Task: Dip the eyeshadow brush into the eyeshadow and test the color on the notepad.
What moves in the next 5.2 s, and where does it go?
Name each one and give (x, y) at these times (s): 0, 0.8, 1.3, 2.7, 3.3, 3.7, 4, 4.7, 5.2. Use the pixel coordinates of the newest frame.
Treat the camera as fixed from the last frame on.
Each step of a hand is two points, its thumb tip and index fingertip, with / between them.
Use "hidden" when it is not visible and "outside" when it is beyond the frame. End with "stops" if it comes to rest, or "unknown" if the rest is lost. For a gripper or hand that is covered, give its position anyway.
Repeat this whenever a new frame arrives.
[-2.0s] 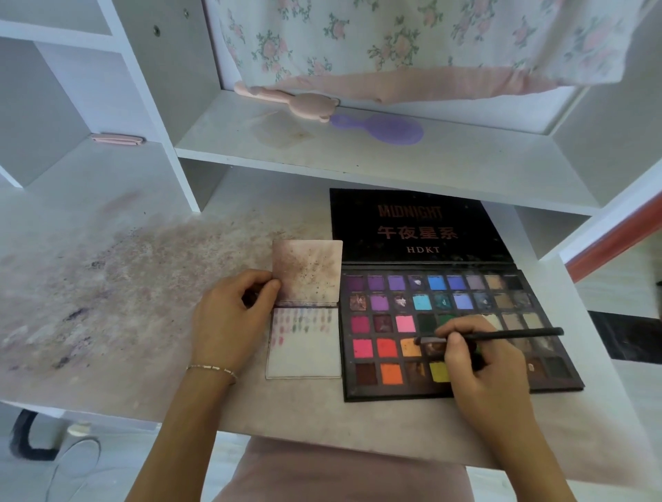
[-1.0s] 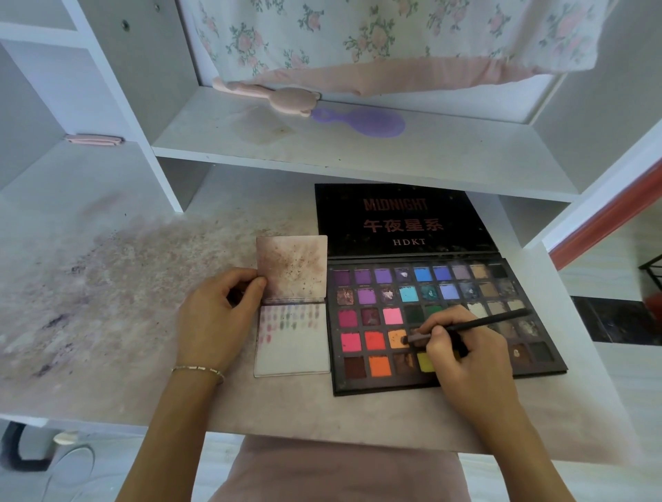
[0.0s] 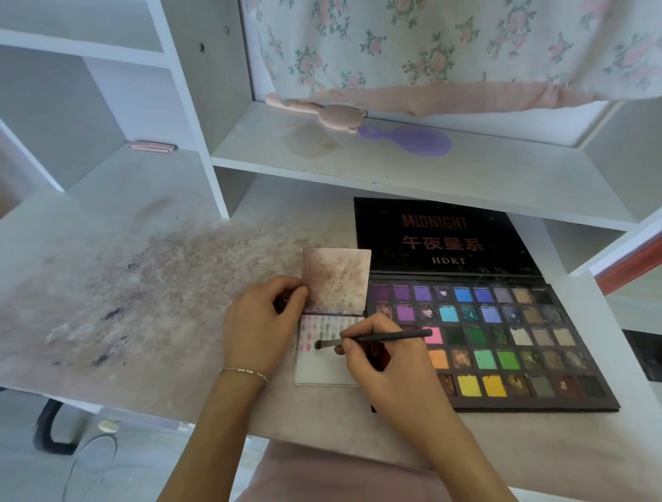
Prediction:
black eyeshadow brush: (373, 337) (370, 341) (370, 338) (465, 335) (563, 361) (539, 360) (539, 358) (550, 361) (448, 345)
right hand: (340, 341)/(339, 342) (336, 347)/(333, 346) (337, 342)/(332, 340) (418, 320)/(403, 313) (506, 343)/(499, 352) (491, 353)/(484, 358) (491, 352)/(485, 357) (498, 352)/(491, 355) (400, 336)/(396, 340)

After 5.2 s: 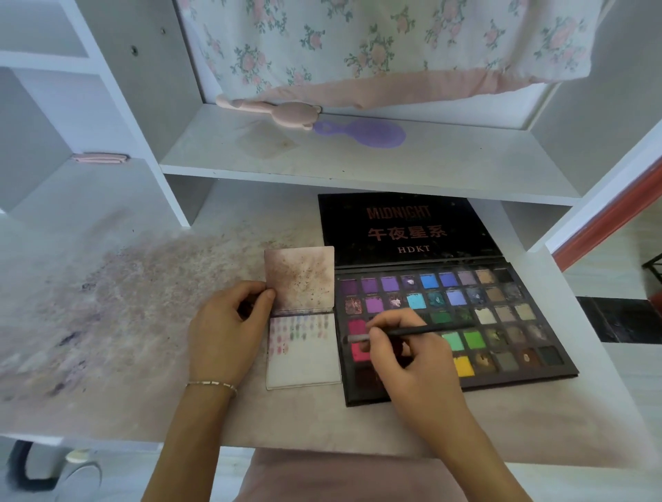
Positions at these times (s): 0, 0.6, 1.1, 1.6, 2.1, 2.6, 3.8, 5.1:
black eyeshadow brush: (411, 331) (344, 331) (341, 331) (342, 334) (349, 326) (443, 325) (512, 335) (351, 323)
right hand: (365, 328)/(361, 333) (309, 336)/(305, 339) (310, 336)/(303, 341) (309, 339)/(305, 342) (315, 327)/(309, 328) (398, 309)/(389, 313) (476, 325)/(472, 350) (317, 325)/(320, 332)

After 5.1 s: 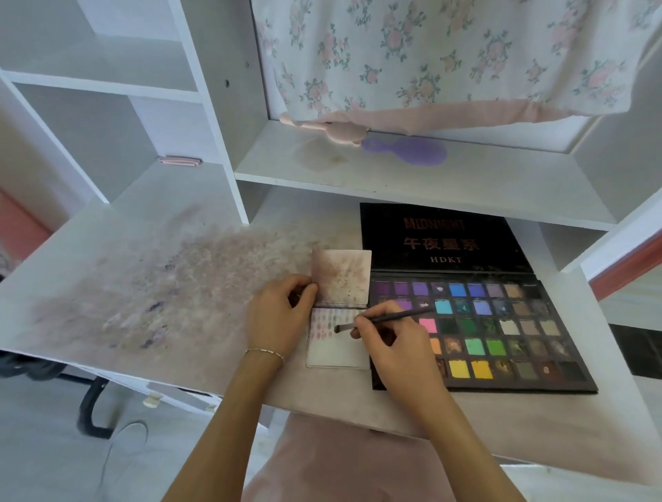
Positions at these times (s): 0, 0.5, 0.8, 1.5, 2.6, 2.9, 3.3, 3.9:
black eyeshadow brush: (384, 318) (378, 320) (379, 320) (379, 323) (542, 329) (568, 333) (544, 329) (556, 330)
right hand: (354, 317)/(356, 322) (351, 320)/(353, 323) (351, 318)/(353, 323) (351, 319)/(355, 325) (496, 319)/(488, 315) (524, 330)/(518, 338) (508, 331)/(506, 344) (514, 330)/(511, 340)

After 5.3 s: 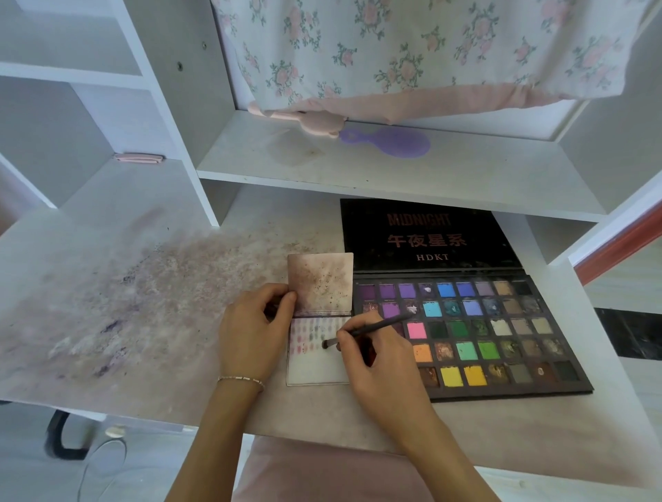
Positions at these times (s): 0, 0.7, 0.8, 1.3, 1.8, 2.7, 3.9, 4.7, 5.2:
black eyeshadow brush: (367, 328) (365, 329) (366, 329) (365, 329) (445, 329) (595, 338) (570, 340) (383, 328) (374, 330)
right hand: (332, 333)/(336, 337) (333, 330)/(334, 334) (333, 331)/(334, 336) (333, 332)/(334, 334) (401, 316)/(394, 312) (546, 333)/(538, 332) (518, 336)/(518, 340) (350, 328)/(350, 334) (343, 333)/(345, 336)

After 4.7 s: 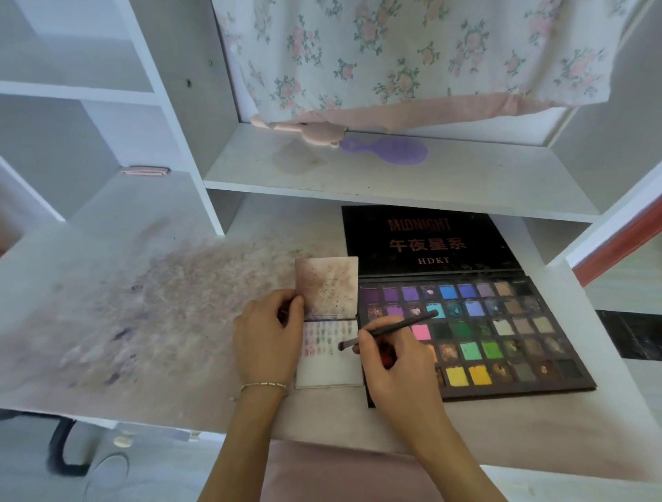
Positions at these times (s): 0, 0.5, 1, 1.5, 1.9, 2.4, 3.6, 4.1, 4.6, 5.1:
black eyeshadow brush: (388, 329) (379, 332) (378, 331) (378, 333) (378, 331) (492, 334) (600, 343) (600, 343) (529, 345) (397, 330)
right hand: (356, 331)/(357, 336) (349, 336)/(352, 338) (348, 336)/(348, 333) (347, 338)/(350, 339) (347, 336)/(349, 335) (444, 321)/(439, 320) (559, 338)/(551, 336) (561, 336)/(553, 335) (483, 335)/(474, 341) (365, 329)/(362, 333)

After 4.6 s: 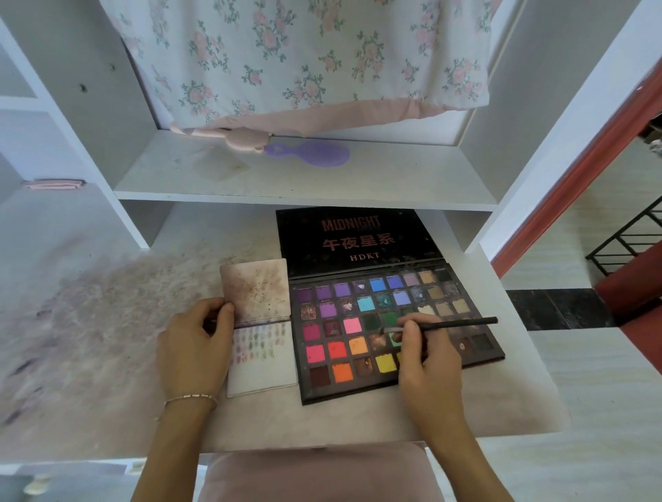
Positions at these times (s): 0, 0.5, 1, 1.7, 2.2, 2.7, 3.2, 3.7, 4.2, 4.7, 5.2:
black eyeshadow brush: (439, 325) (321, 325) (313, 328) (310, 330) (324, 326) (393, 318) (516, 325) (518, 323) (517, 322) (460, 323) (332, 324)
right hand: (402, 321)/(392, 327) (292, 329)/(287, 333) (286, 334)/(282, 337) (285, 334)/(281, 335) (292, 329)/(287, 333) (360, 311)/(348, 315) (480, 314)/(475, 313) (490, 315)/(489, 314) (487, 316)/(486, 315) (425, 317)/(418, 322) (303, 327)/(294, 332)

